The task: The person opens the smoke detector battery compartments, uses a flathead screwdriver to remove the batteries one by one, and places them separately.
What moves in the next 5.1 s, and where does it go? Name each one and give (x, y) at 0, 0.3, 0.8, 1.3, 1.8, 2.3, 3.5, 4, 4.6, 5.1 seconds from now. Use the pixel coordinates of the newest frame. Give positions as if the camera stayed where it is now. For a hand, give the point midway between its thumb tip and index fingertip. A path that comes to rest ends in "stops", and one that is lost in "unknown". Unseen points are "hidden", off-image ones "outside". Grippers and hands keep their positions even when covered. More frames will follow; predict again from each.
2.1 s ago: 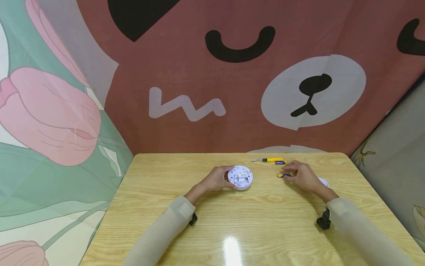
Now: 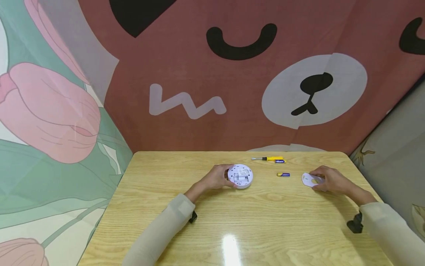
white detector cover plate: (313, 180) (313, 180) (310, 176) (304, 172) (295, 170) (285, 169) (263, 169) (252, 171) (246, 172) (242, 173)
right hand: (312, 182) (313, 182) (312, 178) (305, 173) (297, 171) (287, 171) (265, 170) (254, 173) (247, 173) (243, 174)

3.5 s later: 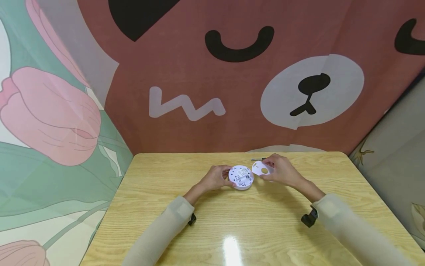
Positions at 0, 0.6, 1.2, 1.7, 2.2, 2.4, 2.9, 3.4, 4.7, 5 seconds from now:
white detector cover plate: (262, 169) (251, 171) (245, 173) (241, 173) stops
right hand: (264, 171) (253, 173) (247, 174) (242, 175) (241, 176) (241, 175) (249, 168) (251, 172) stops

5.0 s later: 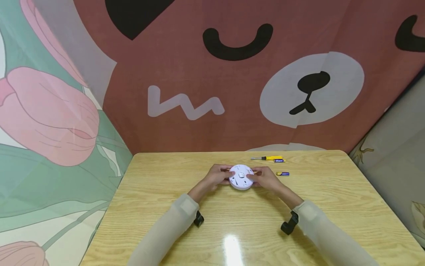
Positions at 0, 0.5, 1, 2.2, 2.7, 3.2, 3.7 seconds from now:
white round smoke detector: (241, 178) (241, 177) (241, 177) (242, 168) (243, 166) (241, 167) (239, 169)
right hand: (249, 173) (248, 175) (248, 175) (248, 163) (249, 164) (246, 166) (243, 170)

